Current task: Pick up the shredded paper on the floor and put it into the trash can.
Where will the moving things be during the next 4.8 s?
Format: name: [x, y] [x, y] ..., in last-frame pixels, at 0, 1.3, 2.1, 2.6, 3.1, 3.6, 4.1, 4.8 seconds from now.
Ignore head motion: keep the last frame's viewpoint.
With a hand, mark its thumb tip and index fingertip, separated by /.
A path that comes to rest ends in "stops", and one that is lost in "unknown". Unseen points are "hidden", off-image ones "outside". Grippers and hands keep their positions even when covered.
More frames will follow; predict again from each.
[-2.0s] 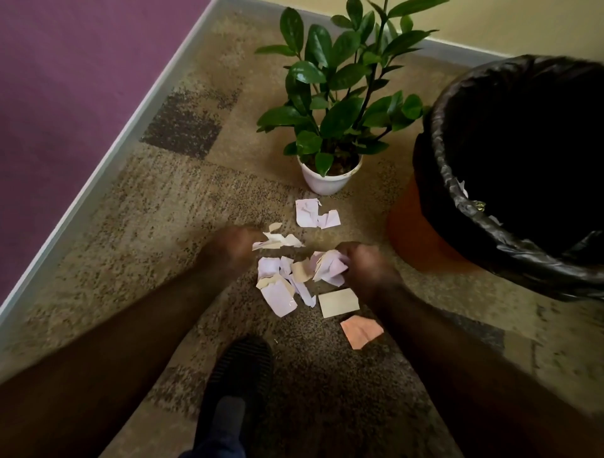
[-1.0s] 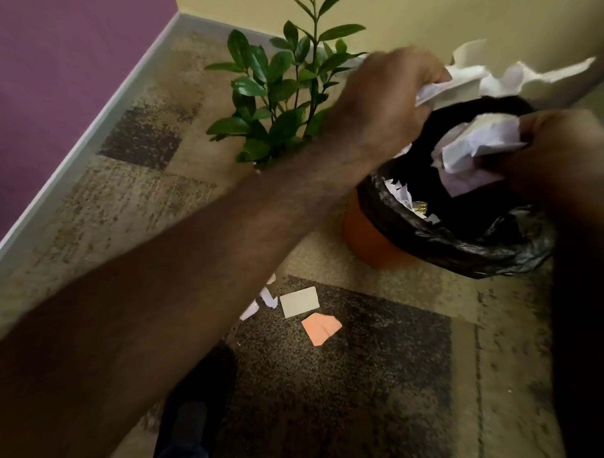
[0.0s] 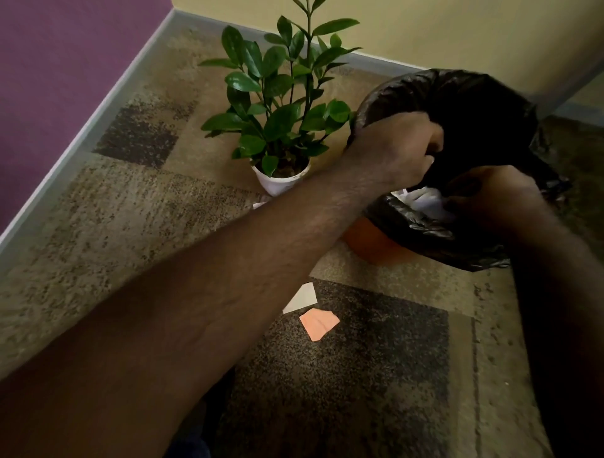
white paper scraps: hidden [247, 289] [234, 281] [266, 163] [442, 136] hidden hidden hidden
beige rectangular paper: [302, 298] [291, 300] [290, 301] [305, 194] [454, 158] hidden hidden hidden
orange paper piece: [319, 323] [308, 322] [305, 310] [345, 188] [479, 160] hidden hidden hidden
left hand: [433, 150]/[442, 140] [243, 311]/[256, 267] [231, 281]/[239, 269] [267, 161]/[278, 141] [423, 135]/[441, 114] [434, 157]/[450, 134] [230, 231]/[245, 223] [233, 295]/[233, 290]
right hand: [441, 201]/[448, 189] [311, 320]/[289, 291] [309, 307]/[307, 295] [329, 220]/[343, 203] [458, 179]/[467, 172] [442, 192]/[449, 179] [277, 241]/[259, 226] [258, 298]/[251, 286]

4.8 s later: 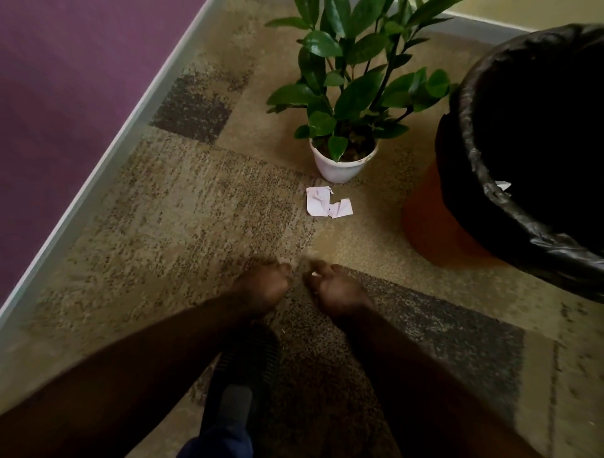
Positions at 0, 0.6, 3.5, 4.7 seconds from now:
larger pale pink paper scrap: [318, 200] [318, 200] [306, 202] [573, 134]
smaller pale pink paper scrap: [341, 208] [341, 208] [336, 220] [562, 180]
left hand: [281, 283]/[281, 277] [285, 251]/[287, 250] [295, 213]/[301, 194] [545, 168]/[541, 154]
right hand: [308, 290]/[301, 275] [328, 272]/[319, 269] [339, 233]/[333, 217] [562, 185]/[557, 181]

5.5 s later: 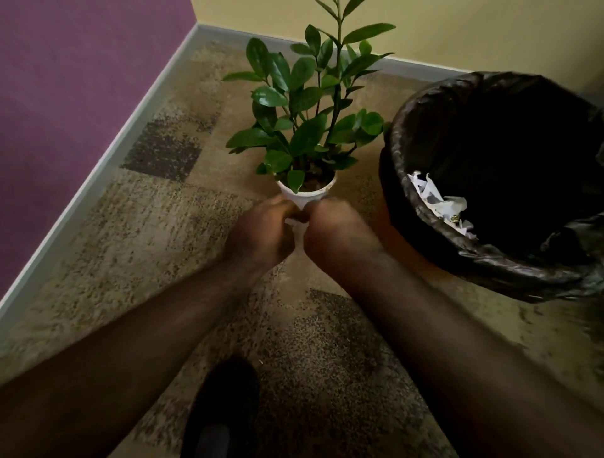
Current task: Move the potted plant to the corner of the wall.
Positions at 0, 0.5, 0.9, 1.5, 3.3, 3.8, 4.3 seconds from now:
green plant in white pot: [308, 130] [309, 129] [305, 126] outside hidden outside outside
left hand: [289, 222]/[301, 207] [305, 200]/[302, 192] [288, 191]/[286, 184] [202, 91]/[217, 92] unknown
right hand: [314, 222]/[305, 215] [317, 194]/[312, 179] [311, 186]/[308, 183] [247, 113]/[235, 91] unknown

